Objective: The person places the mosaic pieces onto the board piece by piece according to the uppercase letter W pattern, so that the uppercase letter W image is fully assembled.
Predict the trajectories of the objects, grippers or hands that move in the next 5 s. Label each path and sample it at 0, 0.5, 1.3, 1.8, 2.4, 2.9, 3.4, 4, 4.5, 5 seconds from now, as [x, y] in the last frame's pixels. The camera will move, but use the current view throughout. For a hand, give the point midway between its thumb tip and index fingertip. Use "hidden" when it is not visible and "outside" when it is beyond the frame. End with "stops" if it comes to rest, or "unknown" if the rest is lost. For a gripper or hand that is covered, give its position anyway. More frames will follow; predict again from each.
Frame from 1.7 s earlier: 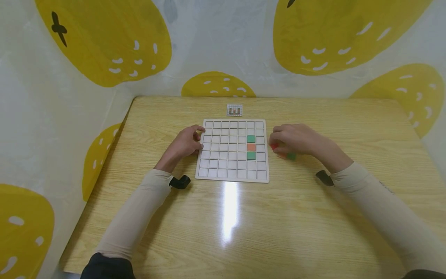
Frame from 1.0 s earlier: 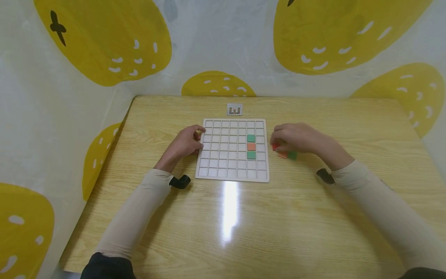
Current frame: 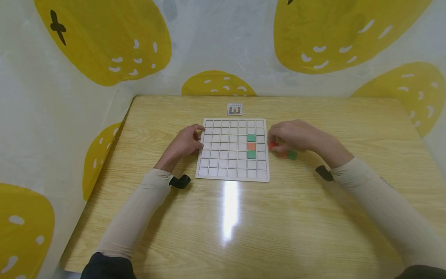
red quarter-circle tile: [272, 146] [267, 148] [257, 156] [253, 162] stops
right hand: [279, 149] [273, 151] [263, 159] [259, 163] [257, 163] [261, 161] [271, 153] [287, 152] [298, 154] [299, 155]

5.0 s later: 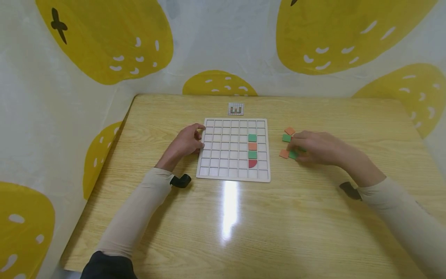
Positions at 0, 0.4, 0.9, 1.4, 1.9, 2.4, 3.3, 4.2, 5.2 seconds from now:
green square tile: [293, 155] [293, 154] [293, 155] [293, 153] [293, 152] [293, 150] [283, 146] [264, 147] [250, 152]
right hand: [300, 156] [301, 156] [302, 157] [300, 155] [301, 154] [300, 153] [289, 149] [270, 149] [255, 154]

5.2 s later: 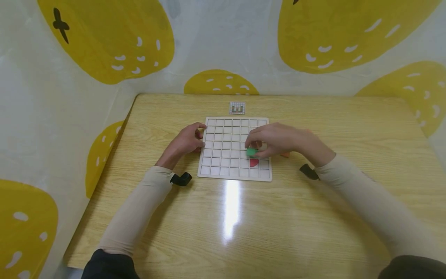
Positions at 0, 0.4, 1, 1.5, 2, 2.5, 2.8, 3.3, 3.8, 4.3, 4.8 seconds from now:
green square tile: [251, 152] [248, 155] [244, 160] stops
right hand: [256, 153] [252, 157] [250, 162] [251, 164] [252, 163] [264, 157] [272, 154] [283, 153] [289, 153] stops

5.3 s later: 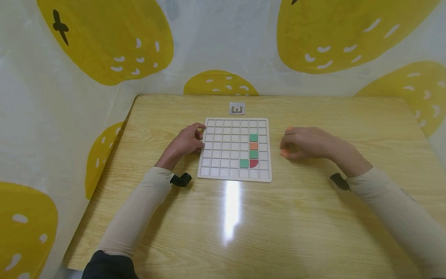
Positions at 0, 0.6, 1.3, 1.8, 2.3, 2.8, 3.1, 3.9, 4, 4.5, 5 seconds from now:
orange square tile: [284, 153] [284, 151] [279, 149] [272, 148] [265, 148] [259, 150] [255, 150] [244, 157] [243, 158] [237, 161] [234, 163]
right hand: [291, 154] [290, 153] [286, 150] [278, 150] [272, 149] [265, 151] [261, 152] [250, 159] [249, 160] [243, 162] [241, 163]

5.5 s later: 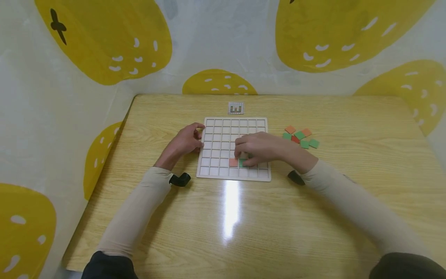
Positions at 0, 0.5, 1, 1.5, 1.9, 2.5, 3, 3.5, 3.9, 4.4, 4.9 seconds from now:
green square tile: [286, 136] [286, 136] [286, 136] [286, 136] [286, 136] [286, 138] [285, 140] [284, 140] [283, 140] [282, 140] [277, 138]
right hand: [246, 162] [254, 158] [266, 153] [281, 144] [288, 140] [292, 141] [292, 143] [292, 143] [291, 143] [289, 142] [284, 140]

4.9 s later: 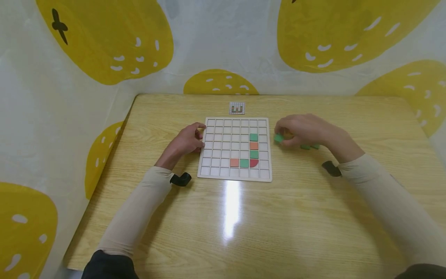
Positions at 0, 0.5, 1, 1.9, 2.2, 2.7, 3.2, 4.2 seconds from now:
green square tile: [279, 138] [272, 139] [264, 141] [247, 146] [243, 148] [237, 152] stops
right hand: [286, 141] [278, 140] [270, 142] [253, 146] [248, 150] [242, 153] [240, 154] [253, 147]

